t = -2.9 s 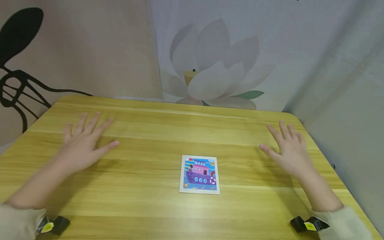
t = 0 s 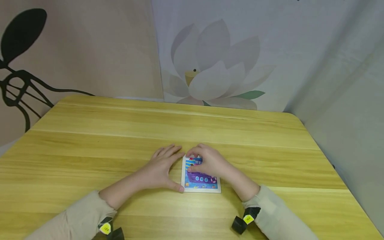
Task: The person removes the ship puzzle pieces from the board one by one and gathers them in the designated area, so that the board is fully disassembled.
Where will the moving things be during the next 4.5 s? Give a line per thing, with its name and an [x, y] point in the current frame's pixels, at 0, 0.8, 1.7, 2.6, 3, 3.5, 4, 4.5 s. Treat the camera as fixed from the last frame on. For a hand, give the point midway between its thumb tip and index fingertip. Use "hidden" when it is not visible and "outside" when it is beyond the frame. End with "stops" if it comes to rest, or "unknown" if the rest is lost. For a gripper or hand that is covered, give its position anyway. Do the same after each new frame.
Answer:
blue and white striped puzzle piece with red flag: [190, 163] [190, 162] [191, 162] [191, 160] [192, 161] [201, 155] [221, 154] [228, 157]
right hand: [183, 163] [183, 164] [184, 163] [184, 162] [187, 159] [198, 152] [217, 152] [225, 155]

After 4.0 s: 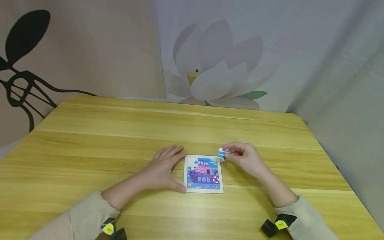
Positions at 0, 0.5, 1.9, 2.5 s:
blue and white striped puzzle piece with red flag: [223, 154] [230, 157] [229, 159] hidden
right hand: [220, 152] [227, 156] [221, 154] [203, 160]

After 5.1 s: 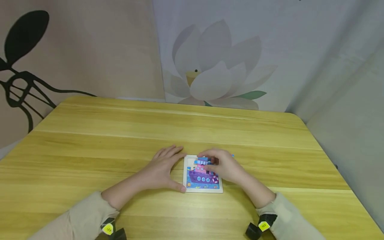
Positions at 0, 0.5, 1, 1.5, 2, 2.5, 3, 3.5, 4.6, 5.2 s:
puzzle piece with blue cabin roof and windows: [202, 161] [202, 161] [202, 161] [207, 157] [222, 156] [237, 155] [244, 157] stops
right hand: [197, 162] [198, 159] [198, 159] [204, 155] [218, 154] [233, 153] [241, 154] [242, 155] [232, 154] [210, 165]

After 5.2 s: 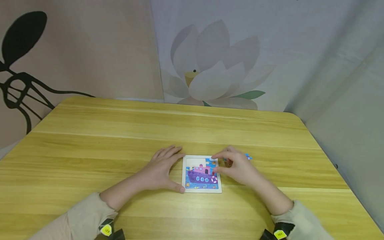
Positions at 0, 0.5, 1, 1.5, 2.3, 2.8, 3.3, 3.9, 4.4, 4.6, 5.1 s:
blue sky puzzle piece with sun: [211, 163] [212, 164] [212, 164] [212, 163] [211, 161] [216, 160] [230, 156] [251, 154] [259, 155] stops
right hand: [209, 165] [202, 170] [202, 170] [202, 171] [206, 165] [211, 160] [226, 155] [247, 154] [255, 154] [256, 155] [256, 157]

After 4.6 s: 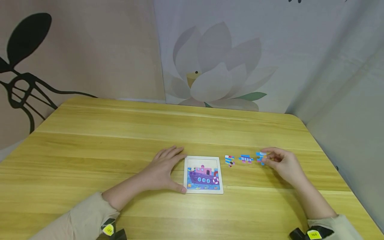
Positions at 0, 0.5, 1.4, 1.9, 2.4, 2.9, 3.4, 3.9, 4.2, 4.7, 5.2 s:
right hand: [257, 156] [257, 158] [255, 154] [237, 159] [216, 165] [202, 170] [194, 174] stops

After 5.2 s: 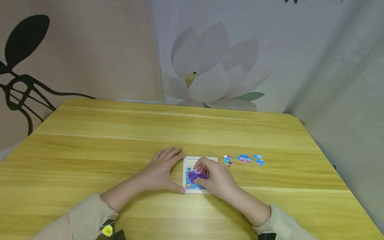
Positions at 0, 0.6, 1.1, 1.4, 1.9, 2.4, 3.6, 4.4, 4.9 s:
purple ship bow puzzle piece: [192, 175] [192, 175] [193, 174] [194, 175] [196, 174] [211, 173] [230, 173] stops
right hand: [192, 176] [193, 174] [194, 172] [195, 172] [197, 171] [210, 170] [229, 172] [229, 172] [218, 169]

